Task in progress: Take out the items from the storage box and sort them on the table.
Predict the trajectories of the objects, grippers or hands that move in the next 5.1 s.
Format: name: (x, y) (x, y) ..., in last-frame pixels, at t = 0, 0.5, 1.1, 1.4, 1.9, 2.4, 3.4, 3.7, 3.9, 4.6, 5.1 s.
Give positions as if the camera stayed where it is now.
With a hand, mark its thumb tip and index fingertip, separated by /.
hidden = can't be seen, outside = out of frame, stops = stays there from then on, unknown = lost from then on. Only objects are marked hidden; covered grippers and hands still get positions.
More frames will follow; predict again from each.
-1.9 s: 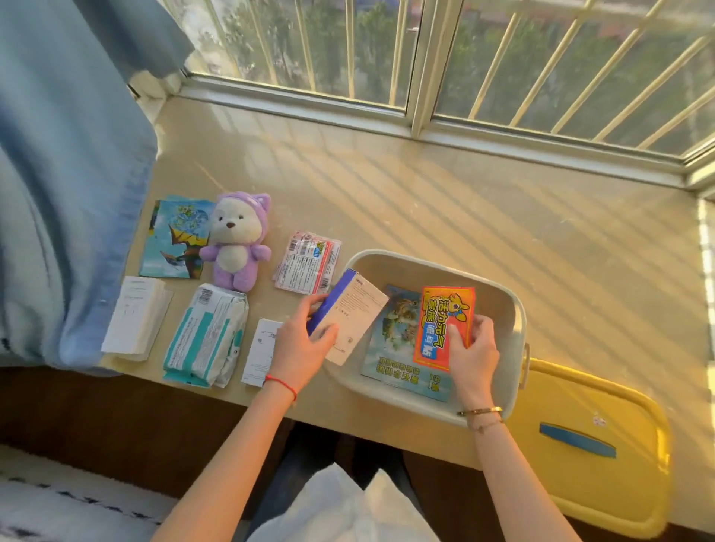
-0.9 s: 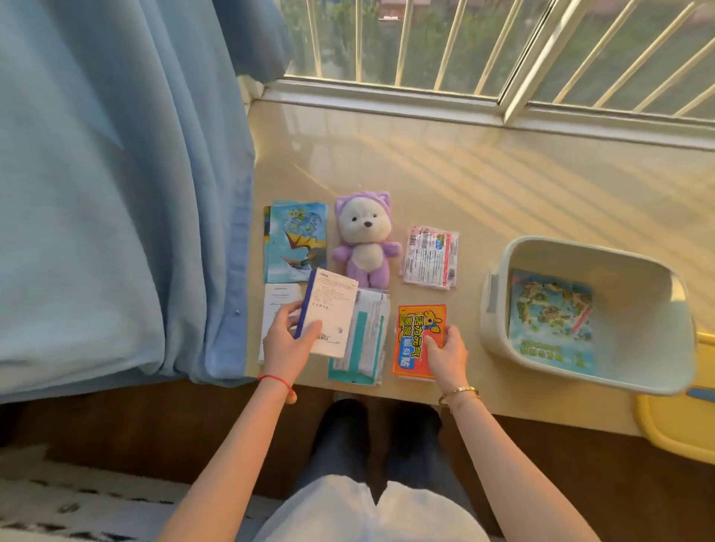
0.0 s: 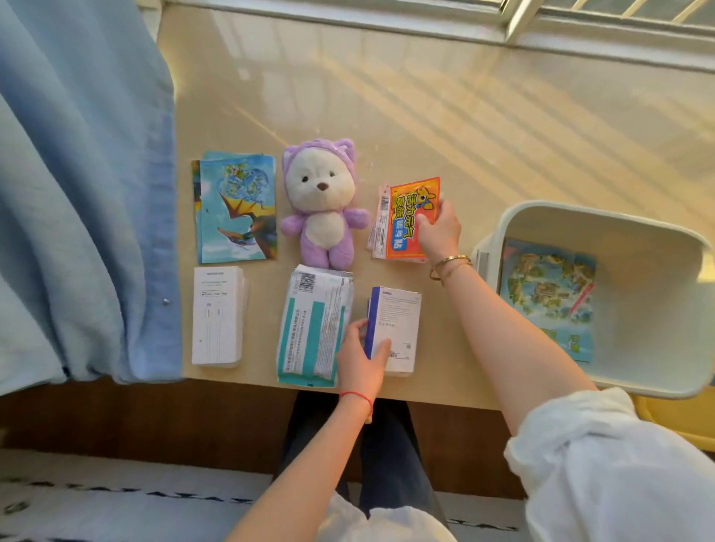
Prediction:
pink and white heat patch packet: (580, 300) (580, 300) (580, 300) (580, 300) (580, 300) (591, 296) (674, 296) (658, 284) (645, 288) (396, 214) (399, 222)
blue island-print pouch: (544, 295) (544, 295) (544, 295) (544, 295) (547, 300) (553, 297) (608, 297) (567, 295) (532, 278) (228, 198) (235, 207)
left hand: (388, 340)/(371, 319) (381, 336)/(369, 306) (492, 320)/(496, 299) (560, 304)/(550, 280) (525, 305)/(503, 289) (523, 301)/(518, 293) (591, 310)/(563, 289) (555, 303)/(536, 284) (516, 290)/(489, 260) (193, 207)/(172, 183) (203, 211)/(191, 192)
right hand: (421, 215)/(428, 207) (443, 232)/(448, 213) (605, 335)/(619, 315) (621, 319)/(634, 301) (582, 292)/(599, 287) (612, 282)/(610, 280) (678, 282)/(678, 284) (695, 275)/(690, 276) (696, 253)/(688, 254) (421, 174)/(417, 186) (426, 194)/(423, 203)

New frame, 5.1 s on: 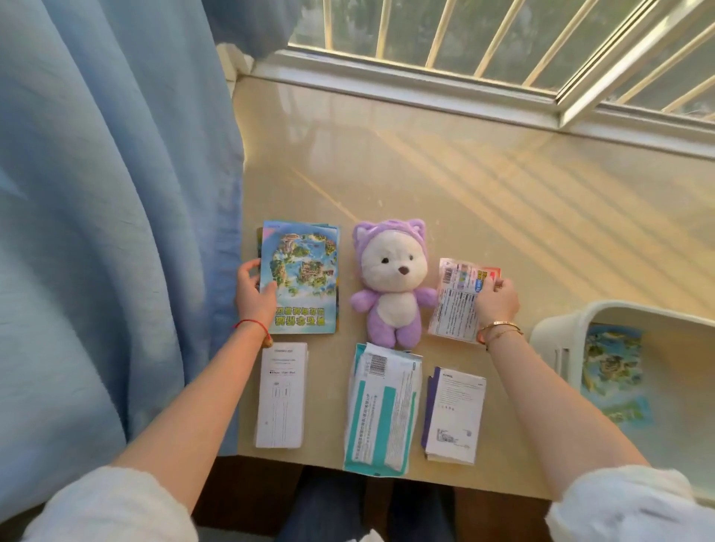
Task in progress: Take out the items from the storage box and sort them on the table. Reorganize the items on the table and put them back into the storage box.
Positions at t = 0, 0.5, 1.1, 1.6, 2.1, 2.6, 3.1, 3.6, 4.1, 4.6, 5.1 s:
orange heat patch packet: (493, 275) (493, 275) (493, 275) (493, 275) (493, 275) (493, 275) (493, 275) (493, 275) (493, 275) (484, 288) (509, 285)
pink and white heat patch packet: (461, 302) (468, 309) (468, 309) (468, 309) (468, 309) (468, 309) (468, 309) (468, 309) (460, 304) (455, 305) (476, 300)
stack of pink and white packets: hidden hidden hidden hidden hidden hidden hidden hidden hidden (442, 306) (459, 303)
blue island-print pouch: (299, 278) (305, 281) (305, 281) (305, 281) (305, 281) (305, 281) hidden hidden hidden (296, 275) (290, 263)
blue island-print pouch: (614, 374) (614, 374) (614, 374) (594, 378) outside (427, 333) (297, 278) (298, 278) (302, 275) (302, 276) (293, 265)
left hand: (272, 286)/(261, 266) (317, 301)/(311, 282) (575, 413)/(574, 388) (597, 430)/(592, 408) (566, 436)/(561, 407) (335, 435)/(336, 411) (246, 379)/(244, 361) (268, 303)/(253, 289) (304, 299)/(258, 286) (305, 298)/(252, 286) (296, 286)/(271, 268)
right hand: (492, 279)/(486, 285) (520, 290)/(524, 280) (659, 399)/(678, 386) (639, 377)/(642, 372) outside (465, 319)/(470, 314) (327, 267)/(335, 259) (414, 271)/(427, 262) (459, 298)/(499, 298) (449, 298)/(481, 298) (477, 293)/(502, 292)

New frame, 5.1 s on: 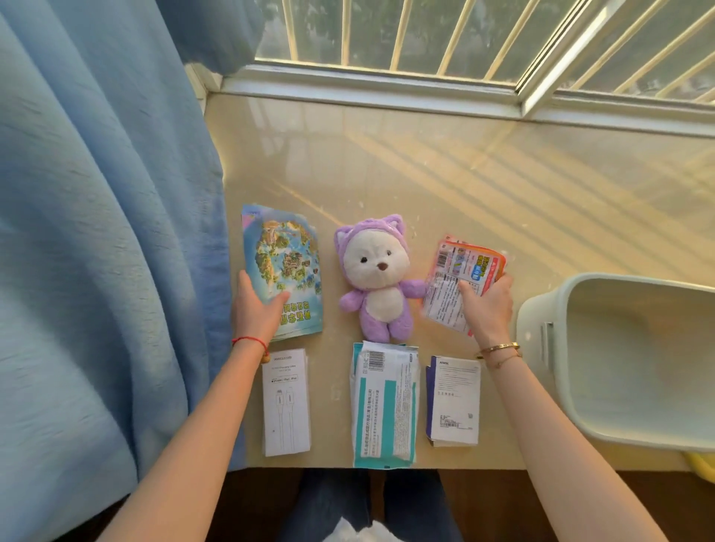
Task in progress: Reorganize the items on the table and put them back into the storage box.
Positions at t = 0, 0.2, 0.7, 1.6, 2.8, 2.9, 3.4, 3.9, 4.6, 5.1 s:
white and blue medicine box: (455, 400) (455, 400) (455, 400) (455, 400) (452, 395) (450, 393) (450, 395) (516, 386) (631, 347) (625, 347)
white and blue medicine box: hidden hidden hidden hidden hidden hidden (451, 443) (455, 410) (497, 382) (614, 332)
orange heat patch packet: (492, 268) (532, 278) outside hidden (669, 386) (669, 386) (669, 386) (669, 386) hidden hidden
pink and white heat patch packet: (463, 286) (489, 291) (713, 363) (628, 371) (630, 387) stops
stack of pink and white packets: (447, 291) (449, 289) (640, 347) hidden hidden hidden hidden hidden hidden hidden
blue island-print pouch: (279, 270) (298, 262) (612, 328) hidden hidden hidden hidden hidden hidden hidden
blue island-print pouch: (283, 273) (303, 265) (612, 324) (578, 355) stops
blue dragon-print pouches: hidden hidden hidden (533, 324) hidden hidden hidden hidden (544, 350) (544, 350)
left hand: (288, 292)/(262, 278) (308, 289)/(275, 268) (613, 362)/(571, 313) (578, 378)/(544, 358) (407, 422)/(400, 396) (403, 423)/(394, 396) (442, 422)/(435, 393) (465, 429)/(443, 396) (524, 399)/(489, 374) (644, 352)/(616, 315)
right hand: (462, 280)/(485, 276) (492, 287)/(513, 280) (706, 357)/(709, 338) (622, 366)/(632, 355) (448, 410)/(485, 378) (448, 408)/(482, 384) (450, 413)/(476, 393) (527, 409)/(562, 391) (650, 359)/(668, 349) (645, 357)/(660, 348)

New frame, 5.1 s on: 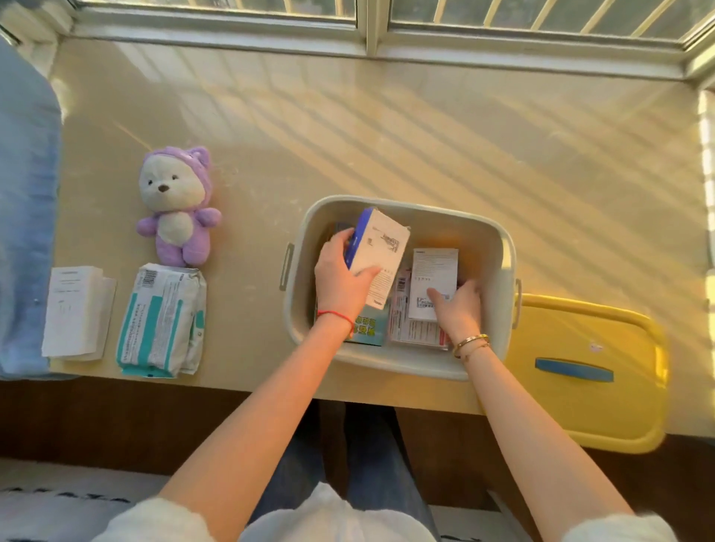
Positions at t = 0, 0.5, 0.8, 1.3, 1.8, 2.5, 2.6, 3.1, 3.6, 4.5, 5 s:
white and blue medicine box: (378, 256) (392, 281) (397, 273) (397, 273) (397, 273) (397, 273) hidden hidden hidden hidden hidden
white and teal wipes pack with barcode: (160, 320) (160, 320) (160, 320) (160, 320) (190, 316) (299, 291) (340, 287) (410, 300) (402, 302) stops
teal wipes pack with white flap: hidden hidden hidden (175, 331) (154, 312) (154, 263) (195, 250) (356, 286) stops
slim white carton: (70, 311) (70, 311) (70, 311) (70, 311) (70, 311) (70, 311) (70, 311) (70, 311) (70, 311) (73, 302) (120, 294)
left hand: (378, 269)/(354, 231) (393, 282)/(368, 255) (265, 257)/(262, 237) (99, 323)/(98, 307) (160, 326)/(149, 309) (157, 278)/(119, 244) (195, 269)/(158, 228) (353, 298)/(339, 268) (277, 284)/(274, 259) (42, 315)/(49, 307) (91, 325)/(74, 308)
right hand: (429, 289)/(457, 284) (435, 286)/(459, 269) (325, 268)/(336, 249) (130, 326)/(183, 307) (170, 318)/(201, 305) (282, 288)/(321, 274) (328, 285)/(367, 272) (405, 298)/(434, 283) (360, 275)/(376, 251) (49, 317)/(92, 297) (105, 304)/(134, 286)

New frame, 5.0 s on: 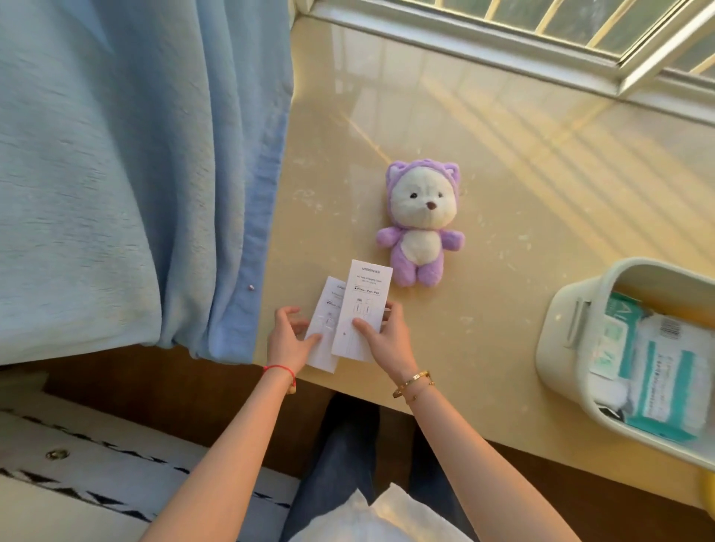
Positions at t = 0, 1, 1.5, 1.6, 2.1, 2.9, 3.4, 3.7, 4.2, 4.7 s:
slim white carton: (362, 310) outside (701, 383) (699, 372) stops
slim white carton: (326, 324) (653, 346) (614, 358) (514, 348) stops
purple plush bear: (421, 222) (421, 222) (421, 222) (421, 222) (421, 222) (666, 300) outside outside (669, 375) (632, 373)
pale plastic storage box: (639, 358) (639, 358) (639, 358) (639, 358) (639, 358) (639, 358) (639, 358) (639, 358) (603, 355) (573, 359)
left hand: (322, 333)/(300, 310) (708, 379)/(669, 322) (648, 375)/(621, 325) (656, 369)/(648, 328) (392, 307)/(385, 291) (496, 299)/(500, 281) (706, 395)/(708, 374) outside (628, 425)/(620, 403) (647, 438)/(648, 419)
right hand: (356, 320)/(377, 304) outside (705, 374)/outside (710, 356)/outside (442, 246)/(466, 236) (664, 324)/(669, 316) outside outside (683, 395)/(686, 388) (686, 419)/(691, 398)

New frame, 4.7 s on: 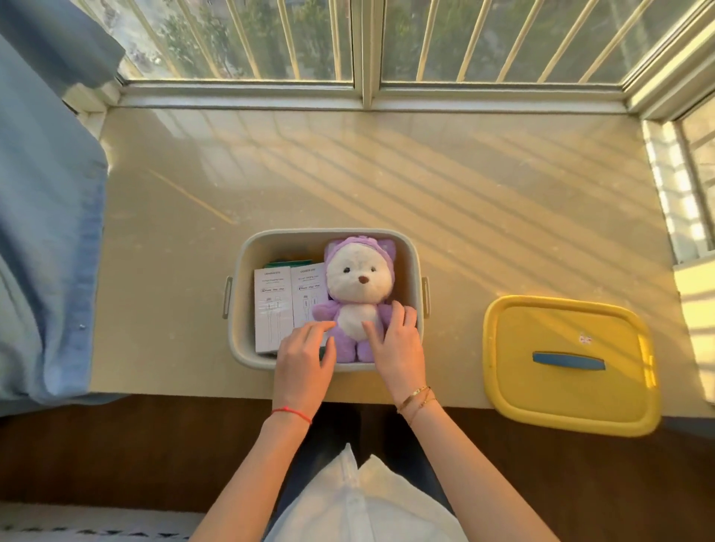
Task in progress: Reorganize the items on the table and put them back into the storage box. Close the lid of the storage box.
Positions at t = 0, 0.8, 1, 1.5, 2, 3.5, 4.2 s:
yellow lid with blue handle: (570, 363) (570, 363) (570, 366) (561, 388) (407, 314) (329, 297) (329, 296)
left hand: (331, 340)/(333, 326) (505, 379)/(483, 348) (511, 378)/(486, 351) (495, 387)/(467, 347) (318, 334)/(286, 292) (242, 302)/(230, 291) (239, 311)/(223, 283)
right hand: (364, 320)/(386, 305) (654, 424)/(668, 423) (643, 413)/(657, 414) (642, 449)/(657, 449) (495, 372)/(521, 351) (413, 305)/(424, 294) (410, 303)/(423, 287)

